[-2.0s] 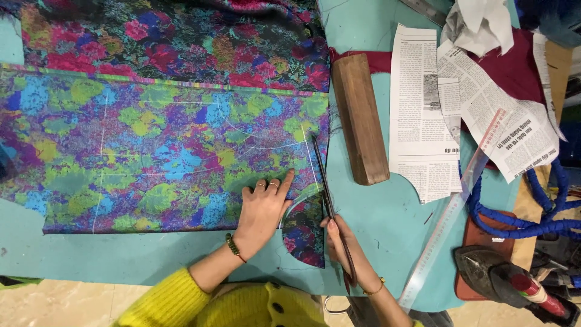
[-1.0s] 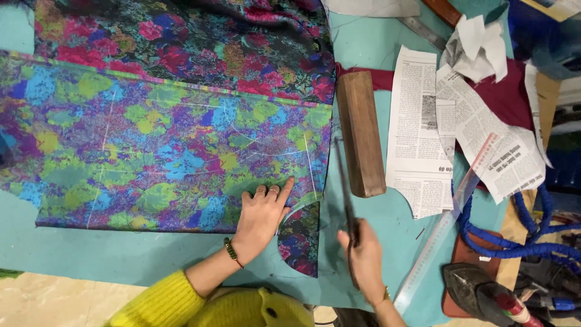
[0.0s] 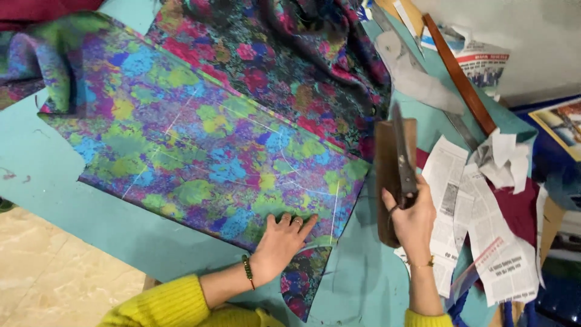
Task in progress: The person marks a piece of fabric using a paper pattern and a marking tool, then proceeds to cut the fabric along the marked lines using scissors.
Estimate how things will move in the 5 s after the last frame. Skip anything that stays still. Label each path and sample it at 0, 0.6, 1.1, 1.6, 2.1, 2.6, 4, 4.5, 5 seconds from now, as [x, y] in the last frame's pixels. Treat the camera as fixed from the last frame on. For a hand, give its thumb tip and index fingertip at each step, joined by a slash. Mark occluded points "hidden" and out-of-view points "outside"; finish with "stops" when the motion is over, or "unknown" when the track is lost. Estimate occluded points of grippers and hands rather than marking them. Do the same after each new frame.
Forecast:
large tailor's scissors: [405, 168] [294, 113] [282, 108] [365, 201] [399, 264] [405, 267] [403, 272] [404, 244] [406, 208]
wooden block: [394, 182] [301, 105] [289, 98] [299, 111] stops
left hand: [299, 241]/[315, 212] [290, 231]/[313, 210] [290, 233]/[313, 211] [288, 234]/[313, 212] [315, 241]/[311, 217] [317, 249]/[314, 218] [315, 234]/[312, 225] [316, 243]/[310, 224] [320, 249]/[330, 211]
right hand: [385, 193]/[414, 175] [309, 133]/[320, 115] [296, 127]/[309, 109] [366, 225]/[367, 217] [406, 273]/[384, 263] [427, 273]/[389, 272] [432, 280]/[390, 275] [435, 252]/[392, 250] [427, 221]/[404, 206]

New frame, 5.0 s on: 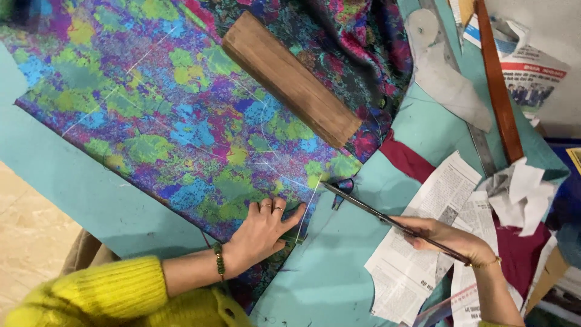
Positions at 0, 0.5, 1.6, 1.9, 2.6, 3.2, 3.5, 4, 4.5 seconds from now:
large tailor's scissors: [390, 222] [382, 209] [375, 211] [375, 212] [367, 213] [364, 214] [355, 214] [348, 215] [338, 215]
left hand: [285, 242]/[304, 204] [283, 241]/[305, 205] [284, 242]/[289, 218] [287, 243]/[296, 213] [288, 240]/[297, 213] [288, 239]/[299, 213] [287, 238]/[307, 203] [288, 244]/[304, 204] [290, 243]/[296, 211]
right hand: [409, 242]/[389, 219] [396, 228]/[376, 204] [389, 230]/[371, 207] [390, 230]/[371, 208] [369, 231]/[358, 212] [361, 230]/[356, 213] [358, 230]/[348, 225] [349, 227]/[361, 236] [340, 229]/[347, 238]

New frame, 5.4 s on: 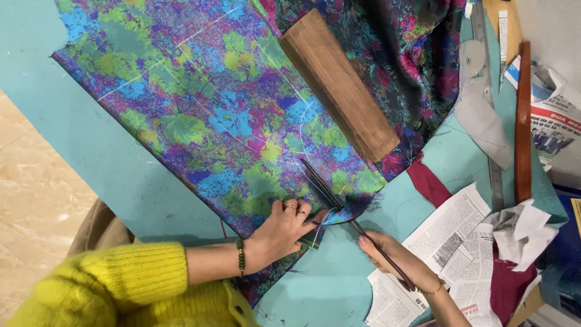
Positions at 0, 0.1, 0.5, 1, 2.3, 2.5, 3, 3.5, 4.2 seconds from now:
large tailor's scissors: [355, 224] [358, 225] [373, 201] [372, 183] [363, 177] [361, 180] [358, 183] [348, 183] [335, 185]
left hand: [301, 245]/[313, 211] [303, 247]/[326, 207] [305, 243]/[330, 208] stops
right hand: [356, 237]/[375, 252] [359, 236]/[377, 252] [388, 221]/[372, 201] [394, 198]/[368, 186] [377, 193]/[362, 176] [377, 198]/[361, 182] [365, 197]/[372, 203] [351, 200]/[369, 201] [336, 201]/[359, 205]

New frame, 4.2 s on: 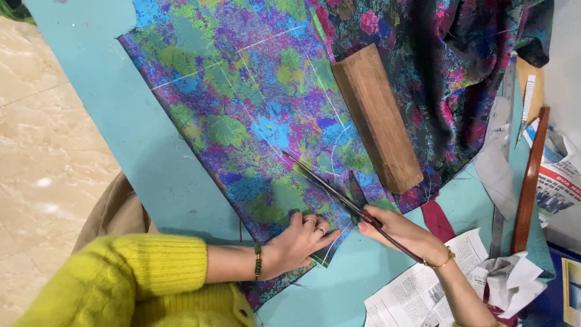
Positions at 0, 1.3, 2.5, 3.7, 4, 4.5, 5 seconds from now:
large tailor's scissors: [354, 208] [324, 202] [306, 187] [292, 170] [282, 152] [278, 149] [273, 141]
left hand: [312, 262]/[342, 230] [311, 259]/[331, 225] [295, 278]/[319, 239] [289, 276]/[312, 244] [288, 276]/[312, 243] [289, 276]/[309, 244] [289, 275]/[307, 245]
right hand: [354, 224]/[374, 231] [328, 219]/[348, 235] [306, 201]/[323, 222] [288, 185]/[304, 207] [280, 168]/[294, 192] [275, 160]/[293, 187] [269, 155]/[288, 181]

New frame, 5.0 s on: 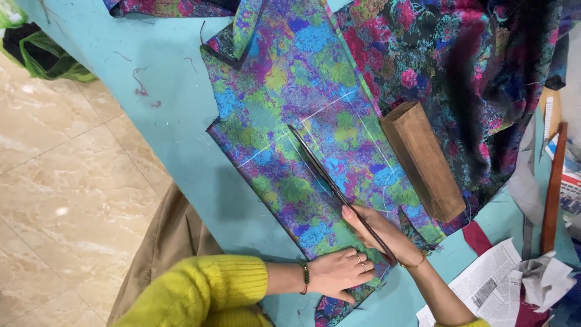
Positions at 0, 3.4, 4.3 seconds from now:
large tailor's scissors: [340, 195] hidden [177, 195]
left hand: [355, 302]/[366, 272] [238, 144]/[258, 139] [236, 142]/[258, 135]

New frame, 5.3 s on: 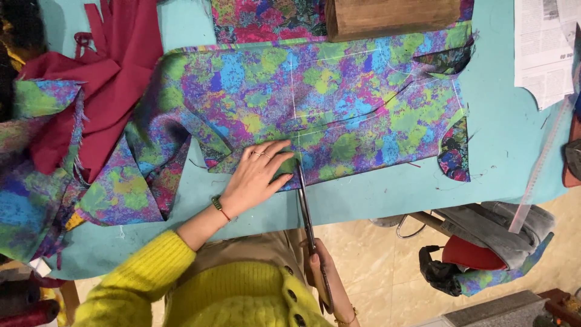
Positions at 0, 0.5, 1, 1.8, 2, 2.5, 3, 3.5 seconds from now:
large tailor's scissors: [309, 232] [307, 219] [305, 211] [302, 204] [302, 204] [302, 205] [303, 206] [320, 224]
left hand: [292, 175]/[292, 153] [291, 175]/[287, 156] [292, 175]/[286, 157] [291, 175]/[286, 157] [291, 176]/[286, 157] [288, 189]/[286, 163] [277, 172]/[280, 166] [269, 163]/[275, 150]
right hand: [309, 251]/[296, 250] [307, 239]/[294, 233] [304, 229]/[293, 228] [300, 219]/[292, 231] [298, 218]/[296, 234] [301, 220]/[293, 234] [299, 219]/[299, 237] [320, 238]/[307, 250]

